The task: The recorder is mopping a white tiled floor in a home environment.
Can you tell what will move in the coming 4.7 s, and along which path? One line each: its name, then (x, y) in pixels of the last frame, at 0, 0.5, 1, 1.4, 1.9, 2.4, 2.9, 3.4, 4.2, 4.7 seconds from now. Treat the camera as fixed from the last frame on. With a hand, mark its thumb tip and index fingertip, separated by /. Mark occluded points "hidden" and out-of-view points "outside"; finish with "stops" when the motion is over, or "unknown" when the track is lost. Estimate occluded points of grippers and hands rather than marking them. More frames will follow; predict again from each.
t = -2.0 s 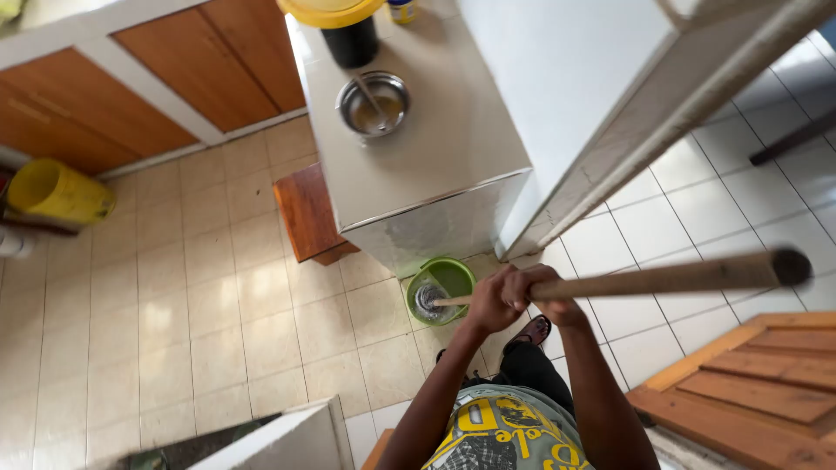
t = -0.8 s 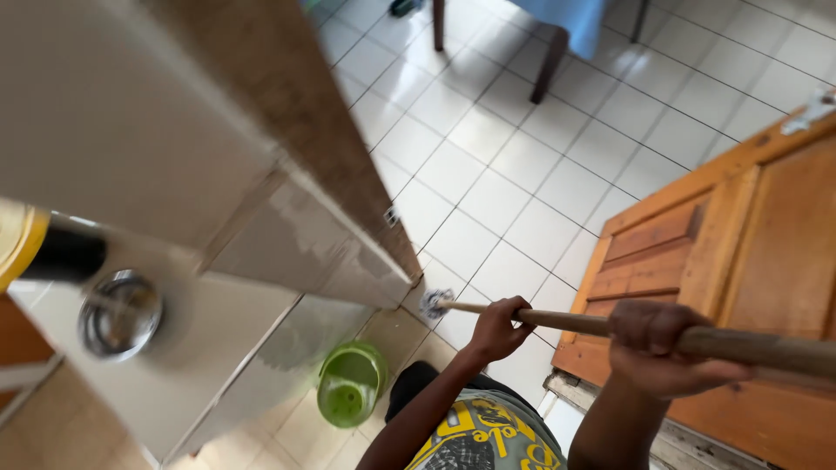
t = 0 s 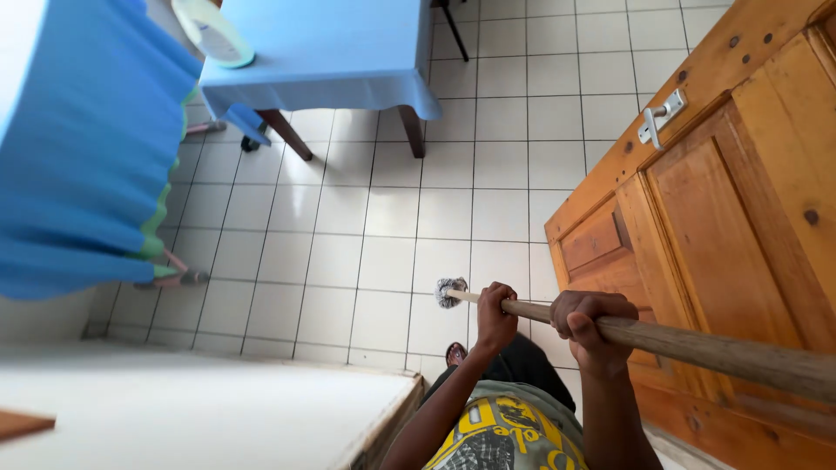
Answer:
wooden-handled mop with grey string head: (525, 309) (512, 181) (540, 85) (579, 13) outside outside outside outside outside outside
left hand: (509, 308)/(511, 306) (496, 209)/(495, 206) (525, 119)/(500, 119) (550, 63)/(554, 63) (598, 26)/(603, 37) outside/(644, 10) outside (759, 6)/(751, 12) (722, 35)/(714, 37) (753, 36)/(752, 41)
right hand: (574, 317)/(582, 336) (549, 126)/(558, 149) (585, 17)/(599, 40) outside outside outside outside outside outside outside

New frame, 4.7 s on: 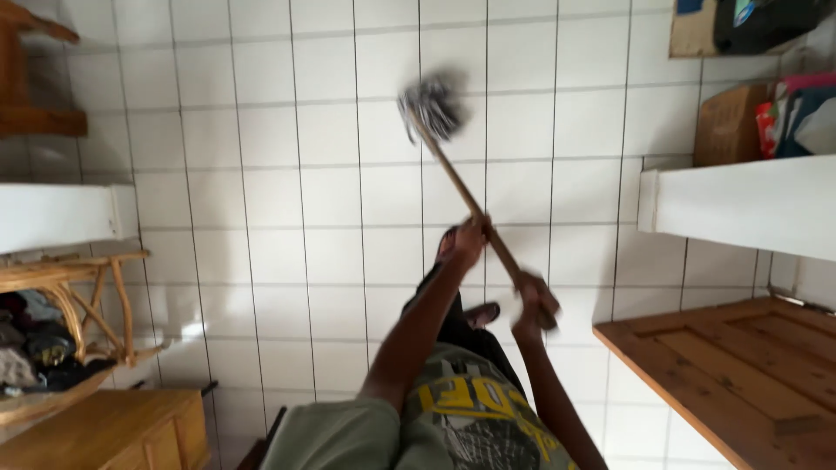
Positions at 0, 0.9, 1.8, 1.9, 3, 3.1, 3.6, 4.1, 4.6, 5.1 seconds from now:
wooden-handled mop with grey string head: (470, 204) (477, 244) (403, 178) (404, 177) (470, 142) (484, 150) (517, 214) (529, 272) (439, 232) (439, 268)
left hand: (485, 221)/(489, 220) (507, 249)/(483, 244) (434, 198)/(444, 208) (436, 197)/(443, 206) (474, 167)/(476, 173) (488, 175)/(488, 178) (532, 236)/(517, 220) (572, 299)/(557, 306) (477, 250)/(468, 257) (479, 276)/(471, 278)
right hand: (533, 288)/(520, 282) (589, 371)/(588, 371) (459, 240)/(452, 233) (461, 240)/(454, 232) (458, 268)/(454, 259) (474, 250)/(477, 247) (547, 337)/(544, 328) (697, 428)/(682, 451) (530, 317)/(519, 310) (508, 371)/(501, 363)

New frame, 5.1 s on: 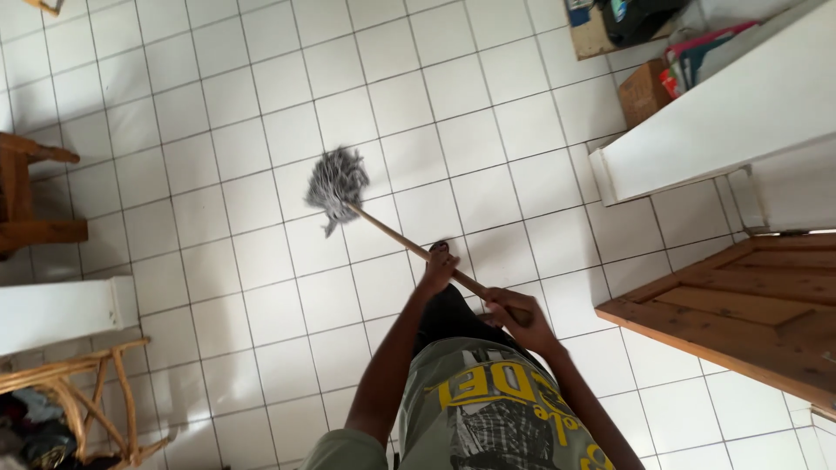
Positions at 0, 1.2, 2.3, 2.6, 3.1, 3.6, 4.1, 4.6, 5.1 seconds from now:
wooden-handled mop with grey string head: (415, 248) (534, 138) (597, 158) (604, 166) (606, 197) (580, 235) (504, 159) (546, 208) (612, 309)
left hand: (460, 258)/(454, 264) (550, 190)/(551, 180) (581, 206)/(589, 193) (593, 230)/(598, 225) (591, 249)/(598, 249) (593, 271)/(589, 272) (523, 190)/(516, 196) (565, 228)/(566, 218) (620, 322)/(612, 326)
right hand: (491, 308)/(484, 304) (553, 203)/(558, 203) (580, 232)/(585, 241) (592, 221)/(598, 225) (670, 297)/(661, 296) (784, 380)/(755, 388) (576, 206)/(559, 204) (616, 290)/(612, 278) (665, 443)/(672, 433)

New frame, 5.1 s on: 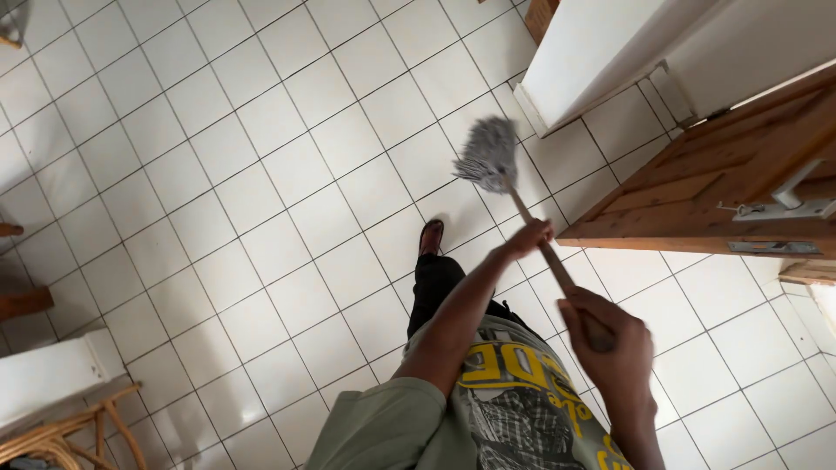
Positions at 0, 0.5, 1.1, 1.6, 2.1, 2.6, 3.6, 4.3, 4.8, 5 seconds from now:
wooden-handled mop with grey string head: (525, 214) (514, 249) (382, 238) (378, 259) (473, 286) (510, 286) (461, 307) (341, 280) (357, 310) (373, 327)
left hand: (555, 232)/(551, 238) (562, 256)/(555, 276) (414, 259)/(415, 262) (422, 269)/(420, 273) (503, 299)/(504, 290) (520, 305)/(525, 298) (506, 308)/(499, 310) (389, 280)/(394, 295) (413, 285)/(418, 292) (425, 294)/(429, 293)
right hand: (555, 308)/(562, 298) (675, 325)/(645, 336) (457, 320)/(447, 312) (437, 332)/(431, 323) (499, 399)/(492, 391) (493, 373)/(487, 378) (602, 398)/(589, 405) (377, 328)/(372, 322) (433, 389)/(434, 396) (470, 379)/(468, 380)

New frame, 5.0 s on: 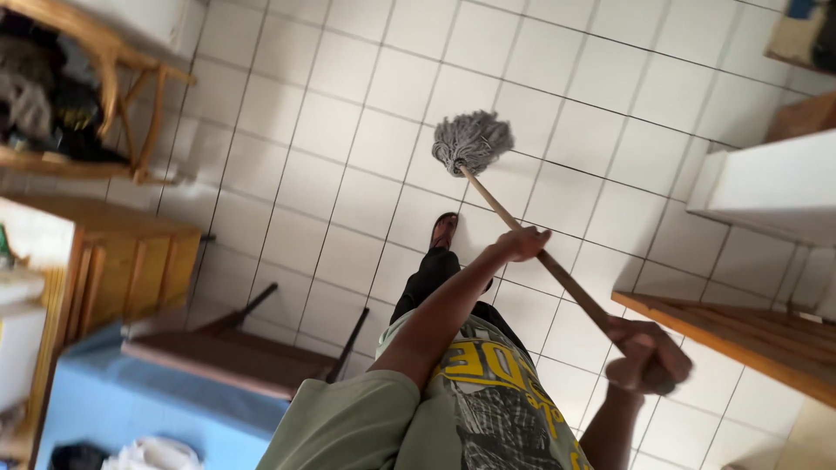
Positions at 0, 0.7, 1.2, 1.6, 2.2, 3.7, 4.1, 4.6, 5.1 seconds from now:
wooden-handled mop with grey string head: (511, 222) (432, 211) (407, 158) (443, 175) (455, 128) (497, 200) (449, 161) (371, 79) (374, 130)
left hand: (549, 239)/(542, 241) (463, 230)/(463, 231) (453, 183)/(451, 177) (490, 195)/(487, 187) (483, 174)/(485, 156) (543, 211)/(533, 229) (485, 183)/(479, 195) (410, 121)/(411, 117) (410, 160)/(414, 160)
right hand: (651, 334)/(632, 333) (534, 308)/(519, 313) (463, 204)/(454, 199) (559, 238)/(552, 231) (471, 208)/(470, 207) (632, 266)/(609, 276) (533, 222)/(518, 232) (412, 124)/(402, 127) (396, 196)/(396, 187)

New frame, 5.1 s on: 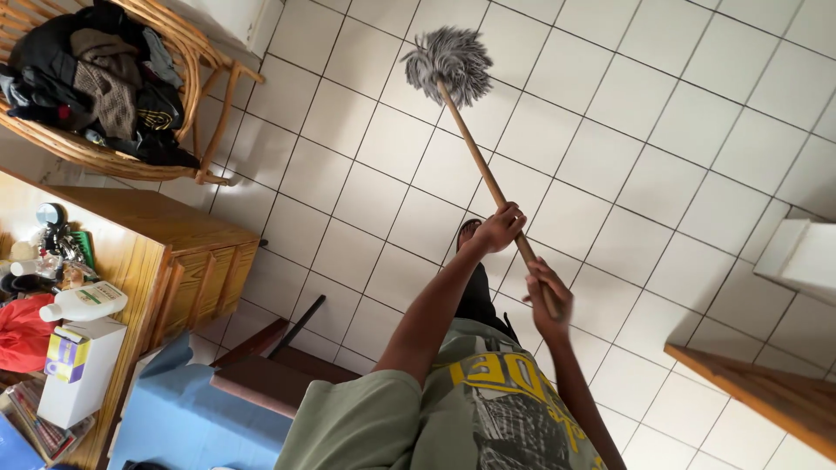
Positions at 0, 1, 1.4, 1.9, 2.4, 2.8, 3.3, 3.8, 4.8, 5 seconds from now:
wooden-handled mop with grey string head: (496, 193) (446, 255) (376, 191) (323, 190) (425, 210) (453, 203) (451, 165) (467, 163) (473, 168) (442, 166)
left hand: (522, 222)/(522, 220) (483, 270)/(478, 278) (413, 201)/(413, 208) (366, 205)/(368, 211) (477, 204)/(477, 201) (503, 212)/(502, 197) (478, 200)/(486, 196) (504, 200)/(510, 193) (525, 168)/(521, 194) (491, 167)/(486, 184)
right hand: (532, 279)/(531, 268) (570, 365)/(559, 364) (457, 260)/(447, 264) (351, 251)/(351, 247) (491, 289)/(479, 274) (499, 298)/(485, 291) (478, 239)/(473, 238) (485, 271)/(468, 259) (659, 212)/(662, 200) (609, 204)/(608, 203)

